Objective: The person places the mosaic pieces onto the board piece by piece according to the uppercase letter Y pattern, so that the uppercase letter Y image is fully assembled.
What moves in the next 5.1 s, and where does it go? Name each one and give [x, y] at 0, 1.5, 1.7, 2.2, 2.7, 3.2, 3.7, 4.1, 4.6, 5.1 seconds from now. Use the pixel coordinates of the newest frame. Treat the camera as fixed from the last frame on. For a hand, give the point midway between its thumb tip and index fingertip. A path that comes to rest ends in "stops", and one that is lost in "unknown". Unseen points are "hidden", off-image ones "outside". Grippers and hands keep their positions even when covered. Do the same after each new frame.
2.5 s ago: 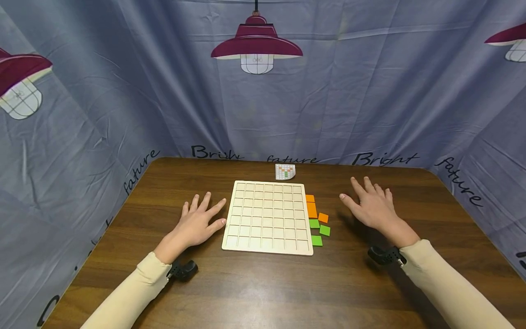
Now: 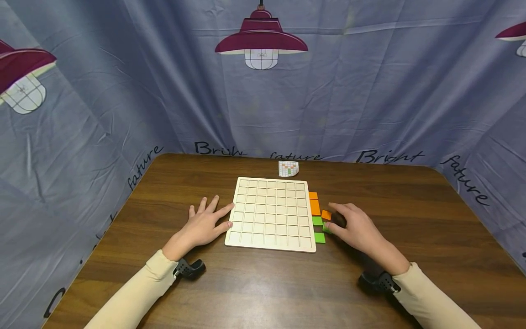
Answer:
green square mosaic tile: [325, 228] [327, 227] [328, 227] [326, 224] [315, 219] [295, 220] [277, 224] [271, 226] stops
right hand: [334, 215] [329, 228] [330, 228] [328, 225] [318, 220] [297, 221] [278, 225] [272, 227] stops

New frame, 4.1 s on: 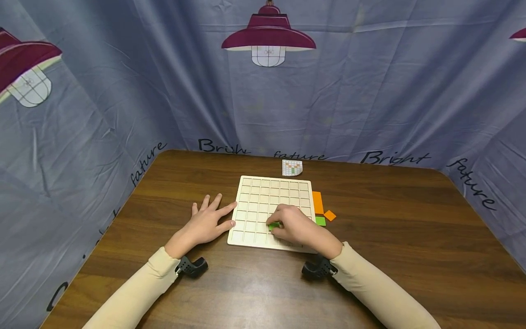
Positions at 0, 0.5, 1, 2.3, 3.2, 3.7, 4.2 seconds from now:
right hand: [275, 227] [274, 228] [274, 230] [274, 229] [289, 222] [315, 220] [322, 221]

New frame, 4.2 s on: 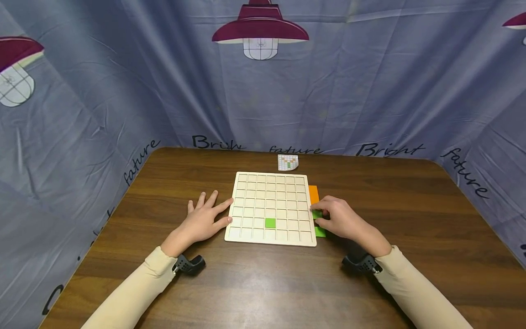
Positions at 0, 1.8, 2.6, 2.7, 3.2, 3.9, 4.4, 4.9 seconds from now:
green square mosaic tile: [316, 215] [316, 216] [316, 215] [317, 215] [316, 215] [292, 210] [277, 209] [271, 210]
right hand: [319, 215] [319, 216] [319, 216] [319, 216] [319, 215] [294, 211] [278, 210] [274, 210]

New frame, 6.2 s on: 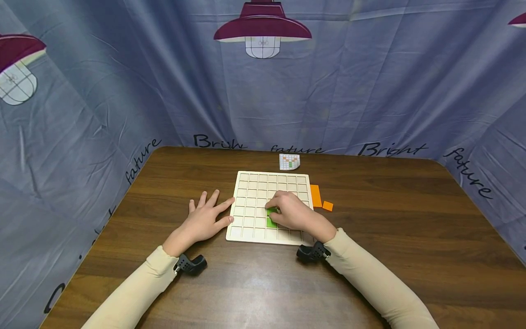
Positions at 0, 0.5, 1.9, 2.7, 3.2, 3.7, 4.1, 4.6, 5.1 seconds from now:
right hand: [273, 211] [273, 212] [273, 212] [292, 210] [313, 216] [321, 226] [321, 229] [323, 228] [325, 227]

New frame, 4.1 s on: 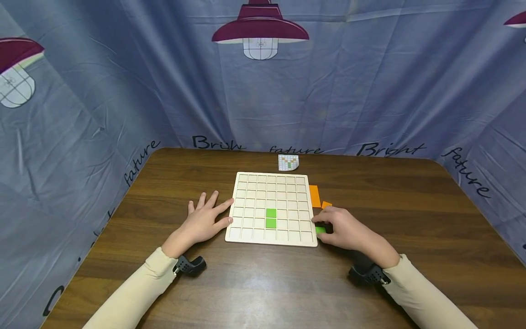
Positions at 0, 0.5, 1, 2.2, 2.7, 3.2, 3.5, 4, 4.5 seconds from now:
green square mosaic tile: [321, 229] [321, 226] [323, 225] [324, 225] [319, 217] [298, 206] [285, 202] [271, 201] [271, 202]
right hand: [320, 229] [322, 228] [324, 227] [326, 227] [320, 218] [300, 207] [287, 204] [274, 202] [273, 203]

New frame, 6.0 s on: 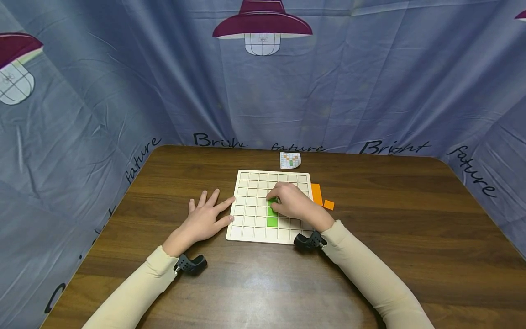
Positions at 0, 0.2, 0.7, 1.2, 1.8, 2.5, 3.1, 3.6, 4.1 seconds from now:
right hand: [274, 202] [274, 202] [280, 198] [308, 197] [328, 202] stops

